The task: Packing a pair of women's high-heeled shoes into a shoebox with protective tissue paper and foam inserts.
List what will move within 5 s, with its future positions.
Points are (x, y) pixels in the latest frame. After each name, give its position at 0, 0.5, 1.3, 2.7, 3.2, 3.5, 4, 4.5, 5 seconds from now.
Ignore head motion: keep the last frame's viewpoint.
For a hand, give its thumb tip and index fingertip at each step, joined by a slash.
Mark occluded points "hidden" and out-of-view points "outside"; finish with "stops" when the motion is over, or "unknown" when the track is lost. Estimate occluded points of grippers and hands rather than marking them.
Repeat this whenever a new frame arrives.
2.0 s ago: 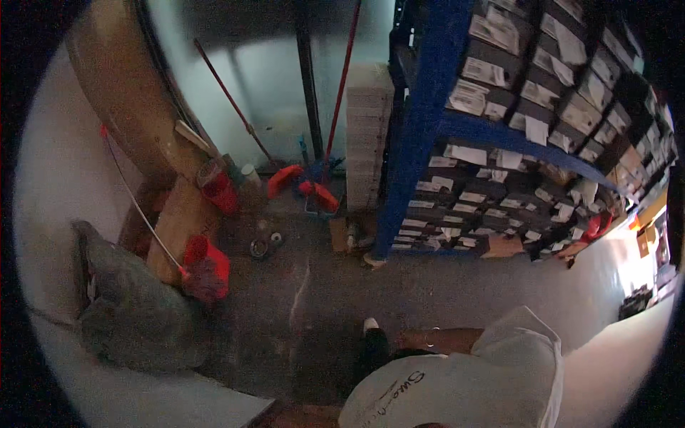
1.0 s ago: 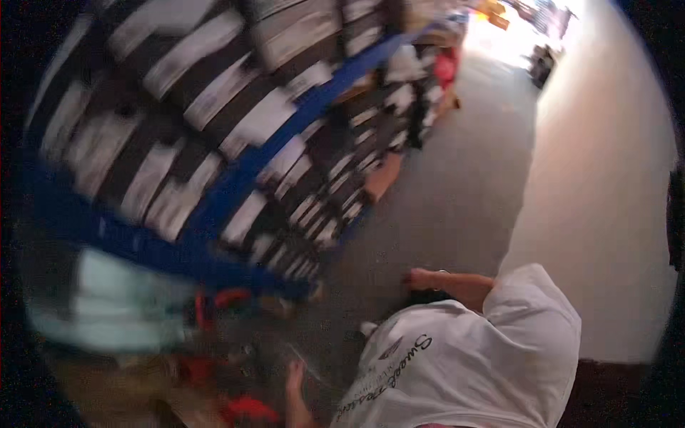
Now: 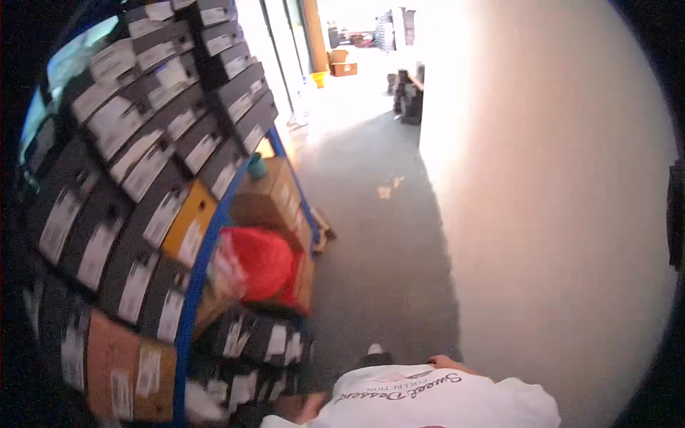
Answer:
left hand: (327, 386)/(327, 389) (351, 206)/(351, 208) (319, 147)/(318, 150) (332, 82)/(332, 84) (330, 81)/(330, 82) (337, 61)/(337, 62) (344, 71)/(346, 73) (351, 50)/(351, 52) (350, 51)/(350, 53)
right hand: (424, 365)/(425, 361) (443, 288)/(445, 291) (391, 153)/(392, 160) (362, 82)/(364, 87) (354, 72)/(356, 75) (361, 66)/(362, 68) (365, 61)/(366, 63) (370, 54)/(371, 57) (364, 50)/(364, 51)

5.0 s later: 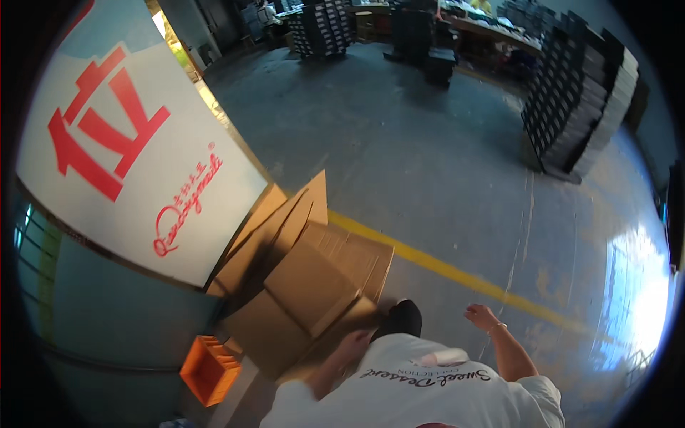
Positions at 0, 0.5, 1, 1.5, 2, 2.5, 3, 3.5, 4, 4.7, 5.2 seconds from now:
left hand: (372, 337)/(370, 335) (405, 127)/(401, 124) (337, 147)/(339, 150) (324, 115)/(323, 121) (318, 79)/(319, 84) (318, 72)/(318, 74) (334, 30)/(335, 33) (338, 37)/(338, 39) (359, 12)/(360, 15) (348, 19)/(346, 21) (351, 18)/(352, 20)
right hand: (465, 316)/(467, 312) (469, 226)/(471, 229) (444, 138)/(443, 140) (377, 87)/(379, 90) (380, 72)/(383, 76) (358, 46)/(359, 48) (373, 44)/(375, 46) (368, 20)/(368, 22) (370, 13)/(371, 15) (369, 9)/(371, 11) (372, 0)/(373, 2)

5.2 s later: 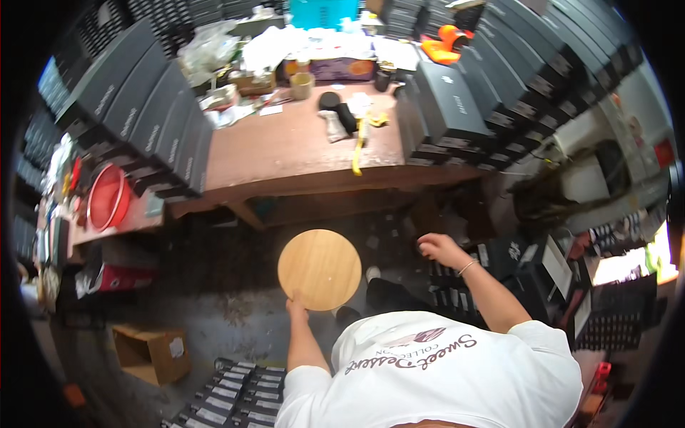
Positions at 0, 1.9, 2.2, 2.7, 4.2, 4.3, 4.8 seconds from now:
dark gray shoebox lid: (105, 77) (168, 54) (276, 141) (285, 119) (221, 153) stops
dark gray shoebox base: (121, 92) (164, 68) (276, 153) (297, 139) stops
glittery beige high-heeled shoe: hidden hidden hidden hidden (249, 151) (248, 153) (256, 166)
white foam toe insert: hidden hidden hidden hidden (304, 129) (290, 128) (253, 154)
left hand: (293, 289)/(294, 290) (108, 95)/(109, 78) (256, 173)/(256, 167) (252, 139)/(252, 143) (241, 163)/(261, 167) (249, 168)/(262, 169) (260, 182)/(262, 173)
right hand: (421, 248)/(418, 245) (218, 58)/(201, 66) (294, 141)/(299, 140) (298, 121)/(292, 128) (310, 120)/(307, 115) (289, 135)/(287, 128) (250, 165)/(250, 152)

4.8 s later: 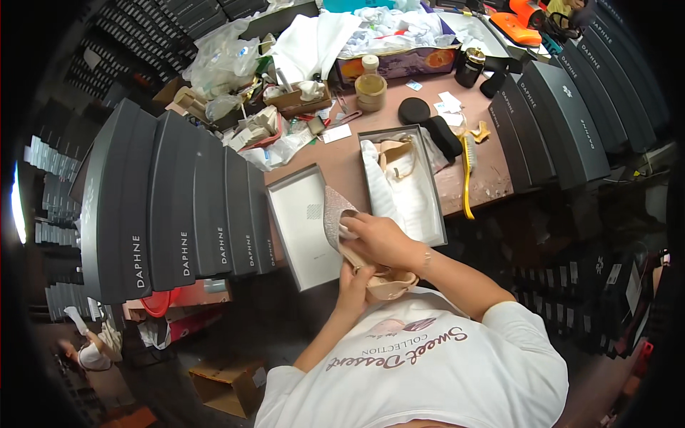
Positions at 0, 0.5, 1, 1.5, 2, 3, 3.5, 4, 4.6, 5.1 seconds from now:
glittery beige high-heeled shoe: (359, 246) (326, 224) (298, 229) stops
glittery beige high-heeled shoe: (396, 160) (396, 160) (393, 185) (366, 176) (332, 216) (358, 267) (485, 176) (497, 160) stops
white foam toe insert: (348, 226) (318, 207) (300, 214) stops
white foam toe insert: hidden hidden hidden hidden (357, 225) (341, 250) (481, 141) (493, 146) stops
white tissue paper sheet: (412, 203) (412, 203) (412, 203) (412, 203) (412, 203) (412, 203) (412, 203) (412, 203) (456, 177) (394, 192)
white ribbed foam sheet: (377, 182) (377, 182) (380, 194) (383, 181) (383, 181) (383, 181) (376, 180) (365, 209) (383, 178) (336, 197)
left hand: (368, 265)/(362, 244) (330, 236)/(337, 230) (376, 212)/(369, 194) (348, 196)/(354, 186) (353, 247)/(345, 219) (349, 261)/(351, 246) (388, 186)/(365, 152) (344, 198)/(343, 182) (374, 206)/(367, 174) (307, 210)/(312, 204)
right hand: (350, 248)/(345, 229) (382, 208)/(386, 195) (392, 213)/(393, 206) (379, 239)/(383, 220) (383, 247)/(370, 201) (357, 251)/(354, 236) (498, 181)/(491, 157) (393, 208)/(387, 178) (470, 152)/(467, 134) (391, 180)/(386, 172)

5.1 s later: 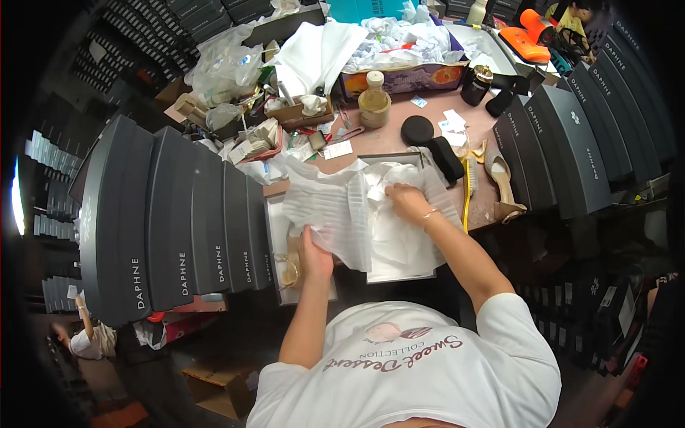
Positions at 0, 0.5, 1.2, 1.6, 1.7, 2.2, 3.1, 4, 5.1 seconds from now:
dark gray shoebox base: (397, 218) (397, 218) (401, 213) (388, 219) (367, 214) stops
white tissue paper sheet: (396, 214) (386, 205) (402, 230) (390, 233) (387, 240) (389, 244) (375, 246) (364, 170) (364, 170)
white ribbed foam sheet: (337, 212) (337, 218) (370, 196) (369, 209) (410, 219) (431, 201) (384, 237) stops
small flattened tissue wad: hidden hidden hidden hidden hidden hidden (433, 56) (392, 69) hidden
left hand: (308, 225)/(313, 219) (297, 242)/(279, 233) (361, 213)/(357, 201) (376, 232)/(360, 207) (383, 242)/(380, 217) (393, 251)/(389, 230) (379, 237)/(380, 230) (388, 75)/(378, 57) (299, 90)/(296, 94)
right hand: (393, 198)/(389, 189) (408, 204)/(406, 195) (432, 221)/(438, 189) (414, 205)/(418, 183) (402, 193)/(402, 176) (376, 187)/(376, 172) (434, 63)/(440, 48) (398, 71)/(394, 68) (336, 76)/(329, 71)

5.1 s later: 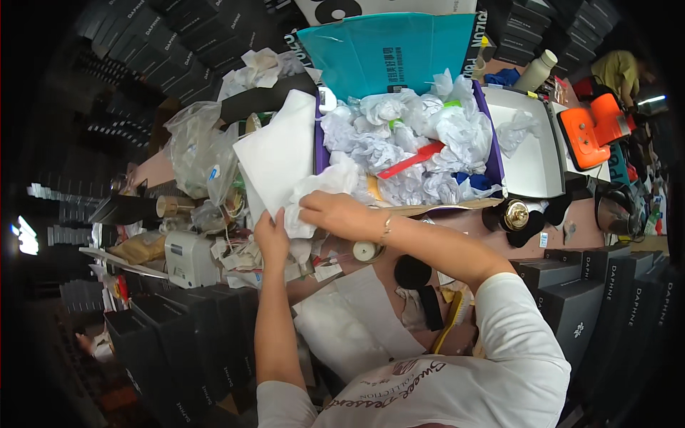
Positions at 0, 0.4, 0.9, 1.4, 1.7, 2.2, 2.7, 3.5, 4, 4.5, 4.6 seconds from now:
glittery beige high-heeled shoe: (485, 325) (485, 325) (485, 325) (485, 325) (485, 325) (485, 325) (485, 325) (485, 325) (483, 315) (471, 359) (464, 368)
loose translucent tissue piece: (323, 193) (297, 180) (307, 176) (309, 183) (299, 194) stops
crumpled white tissue wad: hidden hidden hidden hidden (392, 143) (337, 227) (329, 296) (383, 375) (424, 365) (456, 354) (449, 365)
crumpled white tissue wad: hidden hidden hidden hidden hidden hidden (388, 114) (408, 355) (475, 336) (476, 345) (470, 346)
left hand: (284, 209)/(282, 208) (300, 233)/(285, 209) (298, 206)/(298, 194) (321, 195)/(317, 194) (303, 207)/(296, 194) (332, 225)/(330, 204) (336, 286)/(334, 274) (394, 362)/(398, 363) (470, 339)/(468, 330) (466, 363)/(464, 357) (459, 372)/(455, 367)
right hand: (321, 221)/(314, 212) (306, 218)/(310, 217) (319, 187)/(315, 179) (366, 174)/(362, 164) (390, 153)/(385, 144) (380, 142)/(380, 131) (383, 134)/(386, 111) (422, 360)/(422, 345) (478, 346)/(484, 335) (479, 356)/(482, 342) (472, 355)/(476, 344)

